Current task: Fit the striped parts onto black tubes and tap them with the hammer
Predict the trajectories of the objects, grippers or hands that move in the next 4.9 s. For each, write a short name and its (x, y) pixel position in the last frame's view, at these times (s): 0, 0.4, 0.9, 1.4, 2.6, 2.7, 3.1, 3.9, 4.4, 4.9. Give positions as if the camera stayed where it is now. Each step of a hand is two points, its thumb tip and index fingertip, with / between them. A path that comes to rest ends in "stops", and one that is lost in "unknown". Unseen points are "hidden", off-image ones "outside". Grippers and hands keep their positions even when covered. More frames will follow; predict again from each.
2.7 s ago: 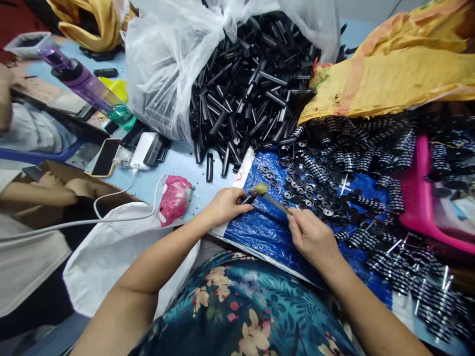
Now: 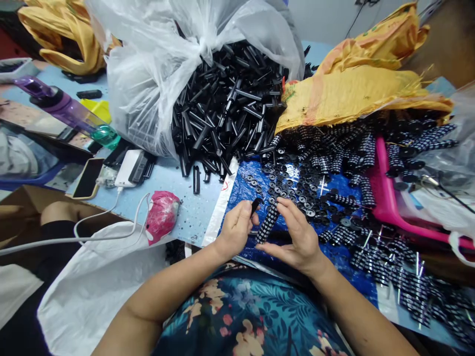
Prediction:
small hammer with yellow tip: (275, 237) (275, 237) (273, 229) (249, 242) (270, 232) stops
black plastic tube: (255, 206) (250, 226) (225, 207) (228, 210) hidden hidden hidden hidden hidden hidden
black-and-white striped part: (267, 223) (260, 230) hidden hidden hidden hidden hidden hidden hidden hidden
black plastic tube: (196, 179) (196, 179) (196, 179) (196, 179) (196, 183) (206, 185) (230, 193) (252, 209) (255, 213) (260, 220)
black-and-white striped part: hidden hidden hidden hidden hidden hidden (276, 197) (266, 222) (289, 220) (273, 215)
left hand: (257, 205)/(261, 217) (265, 220)/(266, 220) (229, 214)/(227, 211) (233, 220)/(226, 213) (197, 184)/(197, 182) (205, 186)/(201, 183) (239, 192)/(237, 190) (267, 213)/(256, 218) (265, 215)/(262, 225) (277, 226)/(269, 223)
right hand: (258, 244)/(277, 207) (253, 250)/(271, 214) (275, 235)/(268, 227) (252, 246)/(243, 237) unknown

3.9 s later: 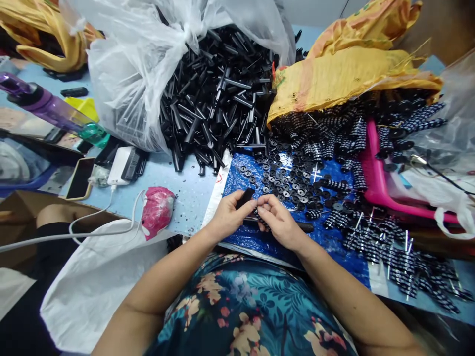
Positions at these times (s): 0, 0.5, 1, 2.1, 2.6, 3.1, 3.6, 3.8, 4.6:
small hammer with yellow tip: (261, 222) (261, 222) (261, 222) (261, 222) (261, 222) (261, 222) (275, 211) (260, 212) (251, 224)
black plastic tube: (244, 199) (248, 203) (252, 209) (251, 218) (245, 204) (244, 219) (225, 206) (223, 204) hidden
black-and-white striped part: (258, 211) (279, 206) (264, 204) (268, 214) (264, 223) (254, 222) (223, 240) (210, 247) (153, 279)
left hand: (258, 202)/(249, 207) (257, 204)/(255, 214) (269, 214)/(261, 212) (266, 227)/(258, 226) (250, 195)/(255, 205) (259, 208)/(257, 211) (228, 213)/(222, 211) (230, 213)/(221, 211) (205, 174)/(212, 168)
right hand: (258, 208)/(257, 207) (292, 185)/(272, 194) (278, 192)/(269, 186) (275, 208)/(271, 200) (257, 247)/(276, 200) (248, 240)/(260, 200) (270, 221)/(265, 213) (261, 220)/(255, 212) (253, 226)/(252, 217)

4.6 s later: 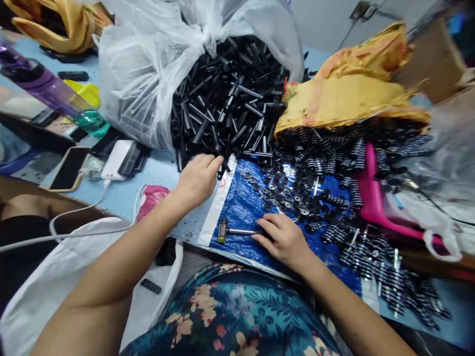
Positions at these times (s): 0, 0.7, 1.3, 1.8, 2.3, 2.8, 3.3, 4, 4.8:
small hammer with yellow tip: (254, 232) (269, 233) stops
black plastic tube: (220, 170) (234, 191) (221, 193) (217, 193) (222, 195) stops
black-and-white striped part: hidden hidden hidden hidden hidden (315, 185) (286, 194) (240, 206) (247, 214)
left hand: (214, 177)/(220, 171) (233, 195)/(236, 195) (224, 195)/(218, 198) (262, 199)/(255, 198) (258, 214)/(254, 214) (300, 212)/(294, 204) (272, 219)/(274, 204) (249, 188)/(250, 195) (258, 196)/(258, 204)
right hand: (258, 235)/(258, 225) (301, 151)/(318, 145) (299, 168)/(309, 167) (305, 162)/(314, 160) (301, 159)/(306, 153) (307, 187)/(318, 167) (292, 196)/(287, 185) (282, 187)/(279, 186) (277, 179)/(275, 178)

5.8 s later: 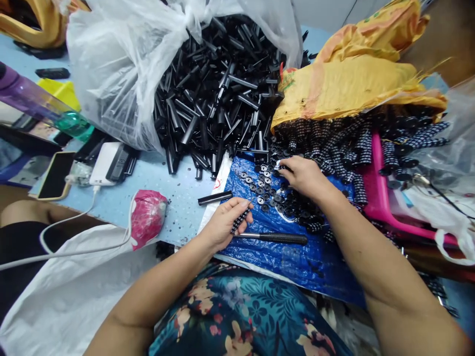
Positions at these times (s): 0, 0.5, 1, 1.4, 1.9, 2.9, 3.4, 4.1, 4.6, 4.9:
small hammer with yellow tip: (261, 236) (261, 236) (261, 236) (261, 236) (261, 236) (261, 236) (261, 236) (261, 236) (273, 229) (269, 229)
black plastic tube: (215, 198) (215, 198) (215, 198) (215, 198) (215, 198) (215, 198) (218, 189) (252, 230) (225, 211) (224, 207)
black-and-white striped part: (240, 219) (256, 232) (265, 238) (266, 237) (269, 241) (254, 242) (272, 235) (263, 233) (229, 245) (209, 253)
short striped piece: (281, 167) (275, 217) (276, 232) (276, 234) (276, 239) hidden hidden hidden hidden hidden
left hand: (250, 201)/(252, 208) (266, 225)/(264, 230) (270, 238)/(265, 238) (271, 238)/(264, 240) (277, 244)/(266, 243) (253, 221)/(251, 204) (230, 200)/(230, 195) (268, 225)/(262, 222) (229, 219)/(223, 215) (230, 221)/(222, 214)
right hand: (280, 173)/(276, 170) (274, 223)/(267, 213) (276, 239)/(270, 225) (276, 241)/(270, 228) (275, 247)/(270, 233) (250, 261)/(262, 217) (254, 257)/(277, 215) (249, 254)/(278, 213) (275, 239)/(270, 229) (270, 237)/(264, 229)

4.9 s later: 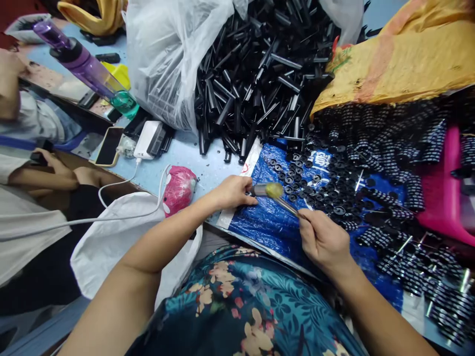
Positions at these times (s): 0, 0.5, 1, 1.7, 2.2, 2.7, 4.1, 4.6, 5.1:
small hammer with yellow tip: (299, 215) (295, 226) (295, 224) (295, 224) (295, 224) (295, 224) (302, 219) (270, 227) (290, 230)
black plastic tube: (250, 190) (179, 235) hidden hidden hidden hidden hidden hidden hidden
black-and-white striped part: (236, 226) (203, 232) hidden hidden hidden hidden hidden hidden hidden
black plastic tube: hidden hidden (248, 139) (245, 145) (270, 160) (295, 192) (252, 190) (250, 191) hidden
black-and-white striped part: hidden hidden (385, 138) (366, 136) (330, 197) (321, 195) hidden hidden hidden
left hand: (255, 204)/(247, 196) (211, 229)/(209, 219) (250, 145)/(245, 147) (250, 140)/(245, 147) (277, 164)/(267, 157) (314, 201)/(300, 196) (252, 199)/(247, 196) (255, 201)/(247, 195) unknown
right hand: (298, 223)/(292, 215) (295, 233)/(291, 224) (378, 141)/(378, 141) (361, 149)/(369, 146) (355, 178)/(322, 184) (339, 188)/(311, 184) (301, 227)/(297, 217) (278, 233)/(272, 222) (340, 199)/(336, 190)

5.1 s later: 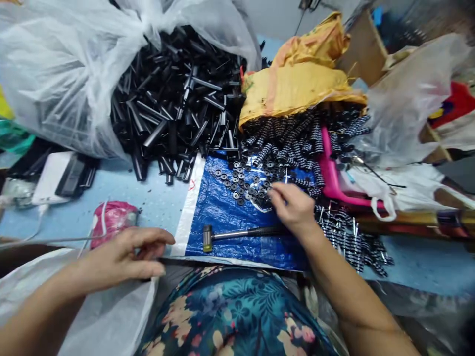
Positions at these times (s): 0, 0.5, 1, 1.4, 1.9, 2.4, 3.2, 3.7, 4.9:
black-and-white striped part: hidden (282, 169) (205, 220) (204, 218) (204, 220) (211, 221) (212, 222) (223, 223) (218, 220)
small black washer: hidden hidden hidden hidden (232, 182) (221, 196) hidden hidden hidden
small black washer: hidden hidden hidden hidden hidden hidden (225, 184) (239, 200) hidden
right hand: (270, 197)/(267, 189) (280, 177)/(279, 169) (242, 211)/(235, 205) (232, 166)/(229, 166) (237, 183)/(231, 179) (228, 198)/(222, 189) (234, 188)/(230, 187) (243, 197)/(240, 196) (237, 219)/(235, 205)

